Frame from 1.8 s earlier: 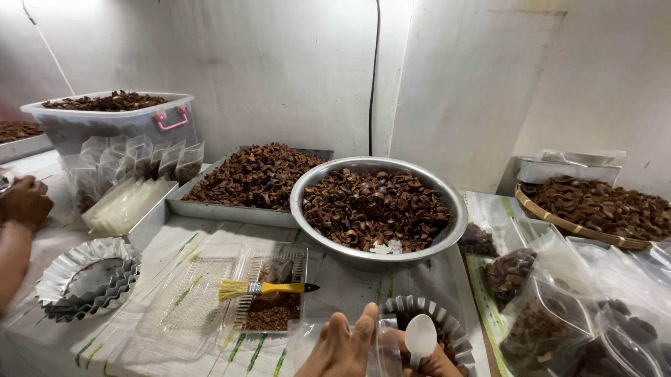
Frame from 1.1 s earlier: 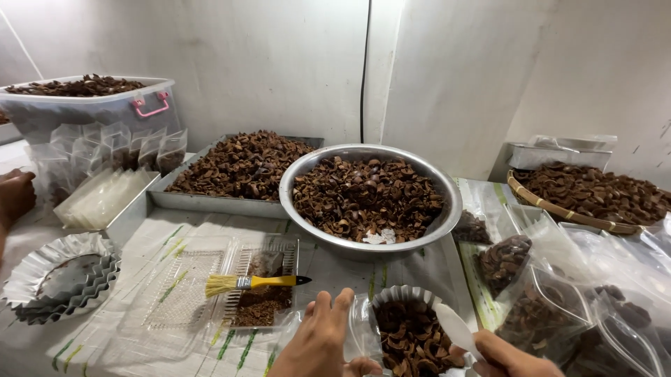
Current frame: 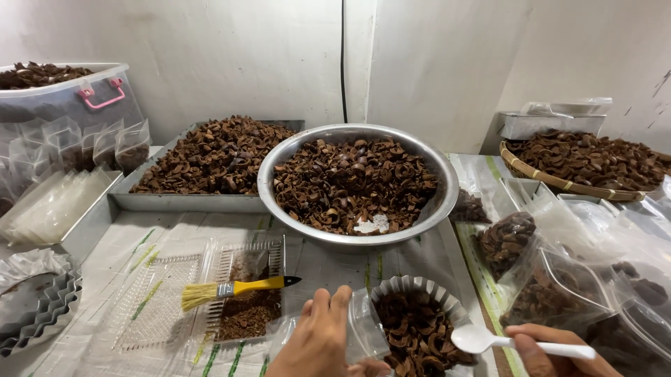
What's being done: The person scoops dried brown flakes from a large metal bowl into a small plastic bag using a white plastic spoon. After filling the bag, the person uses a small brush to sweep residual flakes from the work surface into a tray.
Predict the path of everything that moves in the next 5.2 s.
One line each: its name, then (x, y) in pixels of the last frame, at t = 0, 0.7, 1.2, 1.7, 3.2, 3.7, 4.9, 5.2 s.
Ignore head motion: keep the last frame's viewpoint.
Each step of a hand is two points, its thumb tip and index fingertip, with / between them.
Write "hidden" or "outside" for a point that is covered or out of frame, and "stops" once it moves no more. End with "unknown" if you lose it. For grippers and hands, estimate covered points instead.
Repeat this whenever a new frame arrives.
white plastic spoon: (514, 342) (482, 339) (470, 343) (455, 337) (485, 362) (471, 358) (468, 312) (449, 341)
small clear plastic bag: (341, 329) (346, 332) (349, 336) (354, 339) (364, 346) (364, 345) stops
left hand: (389, 372)/(348, 292) (389, 375)/(346, 292) (395, 375)/(350, 296) (398, 376)/(355, 297) (405, 376)/(349, 303) (404, 376)/(351, 301) (396, 370)/(340, 302) (398, 369)/(341, 301)
right hand: (511, 338)/(504, 332) (480, 334)/(465, 334) (497, 332)/(472, 334) (506, 332)/(478, 331) (522, 343)/(498, 357) (501, 344)/(476, 352) (514, 343)/(487, 323) outside/(458, 357)

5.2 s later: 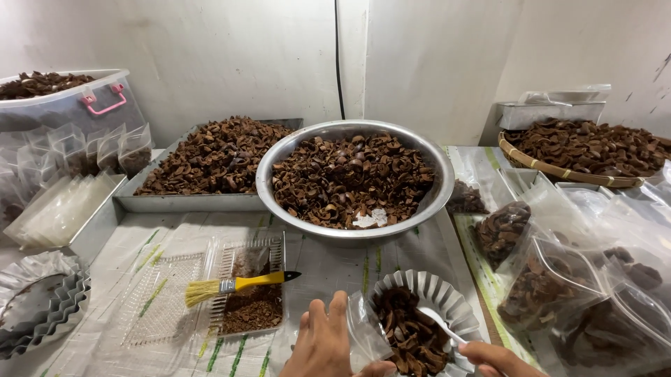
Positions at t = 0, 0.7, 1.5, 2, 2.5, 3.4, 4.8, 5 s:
white plastic spoon: (449, 332) (463, 334) (450, 333) (457, 320) (403, 341) (470, 351) (396, 353) (454, 303)
small clear plastic bag: (361, 333) (356, 333) (347, 335) (358, 335) (366, 342) (369, 342) (364, 336) (363, 341)
left hand: (397, 360)/(340, 295) (389, 365)/(337, 290) (377, 369)/(329, 290) (388, 371)/(342, 290) (364, 346)/(355, 304) outside/(350, 300) (378, 353)/(345, 298) (399, 363)/(342, 299)
right hand: (484, 369)/(458, 348) (482, 324)/(462, 326) (486, 322)/(455, 320) (509, 310)/(477, 314) (440, 350)/(414, 350) (495, 331)/(473, 342) (440, 355)/(415, 353) (491, 318)/(470, 306)

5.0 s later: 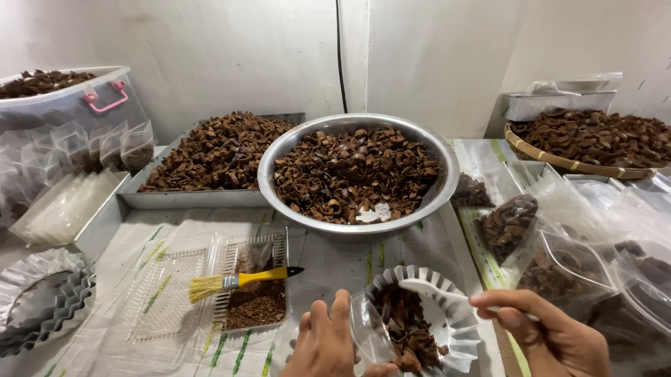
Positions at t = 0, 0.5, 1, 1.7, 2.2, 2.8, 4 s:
white plastic spoon: (456, 297) (460, 314) (457, 302) (471, 335) (475, 334) (398, 352) (467, 334)
left hand: (400, 358)/(343, 294) (406, 359)/(345, 295) (402, 360)/(339, 295) (402, 360)/(340, 293) (403, 368)/(346, 292) (382, 336)/(355, 301) (412, 364)/(354, 300)
right hand: (494, 312)/(472, 301) (510, 337)/(481, 330) (496, 334)/(469, 320) (516, 342)/(484, 339) (508, 324)/(481, 325) (449, 352)/(421, 355) (515, 321)/(486, 325)

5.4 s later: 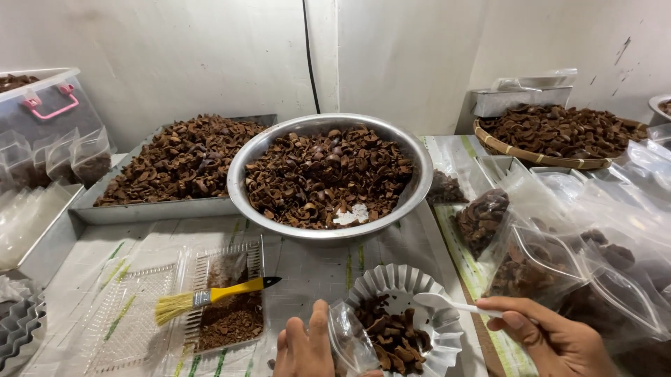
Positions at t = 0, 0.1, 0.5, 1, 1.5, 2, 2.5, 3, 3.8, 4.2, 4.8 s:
white plastic spoon: (459, 306) (457, 311) (436, 333) (437, 316) (427, 309) (404, 324) (364, 354) (343, 322) (468, 328) (452, 355) (458, 329)
small clear plastic bag: (348, 342) (348, 342) (348, 342) (348, 340) (350, 343) (348, 344) (353, 348) (303, 341) (358, 351) (358, 351) (348, 345)
left hand: (390, 370)/(323, 304) (388, 365)/(322, 304) (389, 365)/(322, 302) (388, 363)/(322, 301) (379, 348)/(327, 308) (389, 358)/(320, 305) (397, 363)/(329, 311) (340, 352)/(319, 305) outside/(340, 313) outside/(341, 312) (384, 372)/(330, 308)
right hand: (507, 316)/(481, 303) (503, 315)/(477, 308) (468, 317)/(443, 322) (490, 302)/(457, 305) (484, 290)/(452, 296) (463, 320)/(429, 318) (400, 363)/(376, 354) (361, 322)/(336, 325) (501, 302)/(475, 320) (473, 338)/(453, 344) (505, 319)/(477, 322)

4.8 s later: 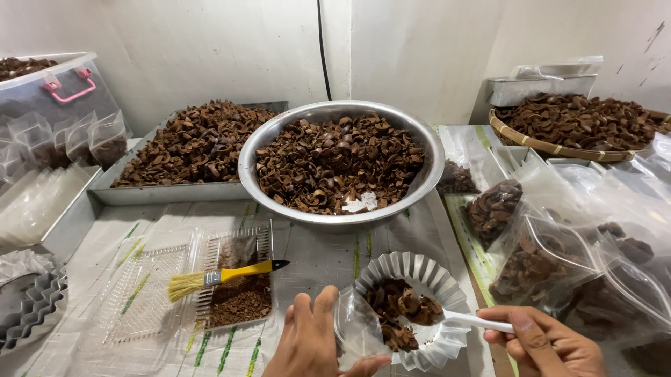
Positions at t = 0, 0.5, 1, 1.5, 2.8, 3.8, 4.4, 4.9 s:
white plastic spoon: (463, 318) (379, 335) (386, 331) (426, 302) (454, 311) (442, 279) (461, 294) (454, 330)
left hand: (387, 356)/(336, 293) (388, 348)/(346, 298) (381, 354)/(328, 303) (381, 351)/(331, 293) (387, 357)/(334, 291) (376, 357)/(326, 304) (383, 352)/(334, 298) (387, 353)/(335, 297)
right hand: (512, 310)/(483, 312) (406, 350)/(392, 338) (450, 325)/(419, 323) (471, 315)/(444, 303) (506, 300)/(477, 300) (484, 289)/(460, 281) (499, 301)/(478, 298) (492, 318)/(470, 324)

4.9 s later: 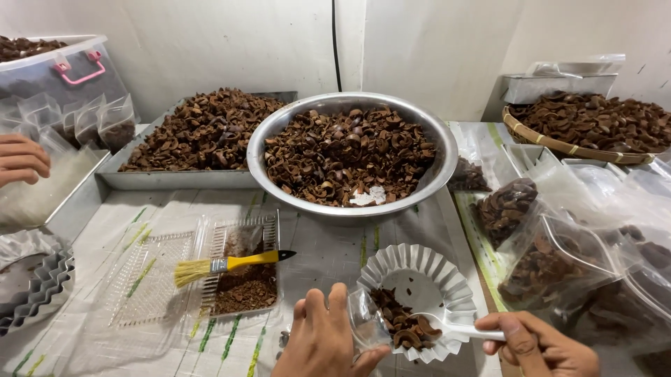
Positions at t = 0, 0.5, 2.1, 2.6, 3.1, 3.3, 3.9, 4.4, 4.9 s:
white plastic spoon: (461, 330) (450, 338) (455, 275) (434, 315) (420, 343) (412, 333) (387, 297) (438, 288) (447, 292)
small clear plastic bag: (361, 327) (363, 323) (330, 315) (314, 332) (320, 331) (332, 328) (352, 321) stops
left hand: (391, 349)/(341, 291) (390, 350)/(343, 289) (367, 336)/(311, 281) (357, 353)/(295, 302) (358, 356)/(296, 300) (368, 349)/(309, 297) (387, 337)/(329, 290) (380, 336)/(330, 285) (377, 336)/(326, 286)
right hand: (501, 319)/(477, 324) (472, 325)/(451, 324) (531, 267)/(488, 276) (346, 364)/(347, 336) (402, 337)/(401, 306) (424, 313)/(415, 289) (407, 333)/(388, 317) (472, 307)/(458, 293) (502, 306)/(481, 296)

